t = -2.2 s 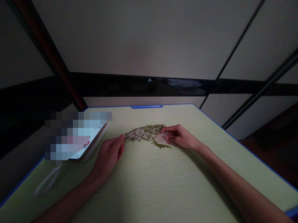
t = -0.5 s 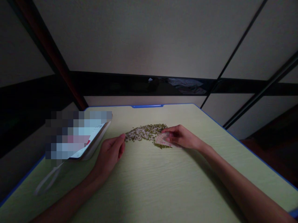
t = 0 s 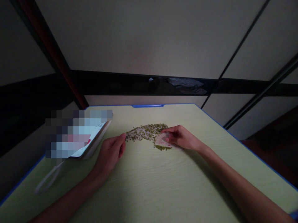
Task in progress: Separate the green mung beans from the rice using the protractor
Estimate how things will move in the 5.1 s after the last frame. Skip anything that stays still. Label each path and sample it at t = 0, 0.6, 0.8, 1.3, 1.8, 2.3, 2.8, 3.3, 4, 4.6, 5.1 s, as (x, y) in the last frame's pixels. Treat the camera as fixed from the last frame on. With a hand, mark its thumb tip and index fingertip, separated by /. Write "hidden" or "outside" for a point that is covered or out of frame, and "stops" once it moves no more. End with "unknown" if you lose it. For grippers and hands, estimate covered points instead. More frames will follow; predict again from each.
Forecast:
right hand: (166, 141)/(160, 136) (168, 139)/(162, 134) (169, 138)/(163, 134) (165, 137)/(161, 131) (164, 137)/(159, 132) (164, 139)/(157, 133) (164, 138)/(158, 134) (163, 138)/(156, 134) stops

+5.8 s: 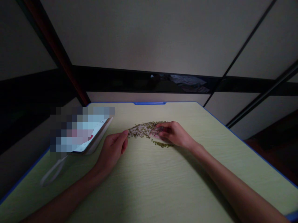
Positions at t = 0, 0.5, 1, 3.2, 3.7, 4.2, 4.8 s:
clear pink plastic protractor: (161, 134) (157, 135) (151, 138) (154, 132) (152, 134) (149, 137) (142, 156)
small batch of green mung beans: (162, 144) (162, 144) (156, 146) (155, 163) (155, 163) (155, 163) (150, 165)
right hand: (161, 134)/(155, 129) (156, 135)/(149, 130) (152, 138)/(144, 132) (155, 133)/(149, 128) unknown

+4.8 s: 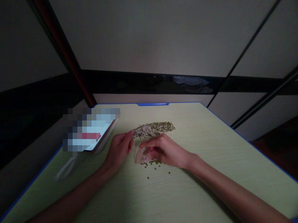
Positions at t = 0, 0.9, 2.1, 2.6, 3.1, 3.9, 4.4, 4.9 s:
clear pink plastic protractor: (147, 155) (182, 137) (166, 136) (165, 133) (162, 133) (149, 160) (167, 142) (196, 151)
small batch of green mung beans: (155, 164) (161, 166) (161, 166) (161, 166) (161, 166) (157, 168) (162, 172) (162, 172)
right hand: (150, 154)/(140, 154) (180, 136)/(174, 131) (167, 137)/(161, 132) (165, 135)/(159, 129) (161, 134)/(154, 128) (151, 160)/(143, 161) (165, 143)/(159, 136) (197, 152)/(195, 145)

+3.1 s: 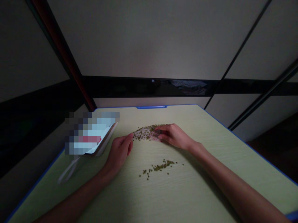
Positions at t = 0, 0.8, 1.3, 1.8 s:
clear pink plastic protractor: (161, 136) (148, 161) (165, 144) (194, 152)
right hand: (160, 136)/(153, 131) (150, 162)/(142, 163) (163, 144)/(157, 138) (195, 153)/(193, 146)

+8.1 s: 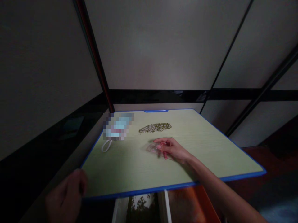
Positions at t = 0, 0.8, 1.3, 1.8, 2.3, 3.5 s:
clear pink plastic protractor: (156, 148) (176, 121) (177, 123) stops
right hand: (156, 147)/(153, 143) (180, 118)/(179, 117) (178, 122)/(178, 119) (179, 122)/(179, 120) (178, 123)/(178, 121) (178, 124)/(177, 122)

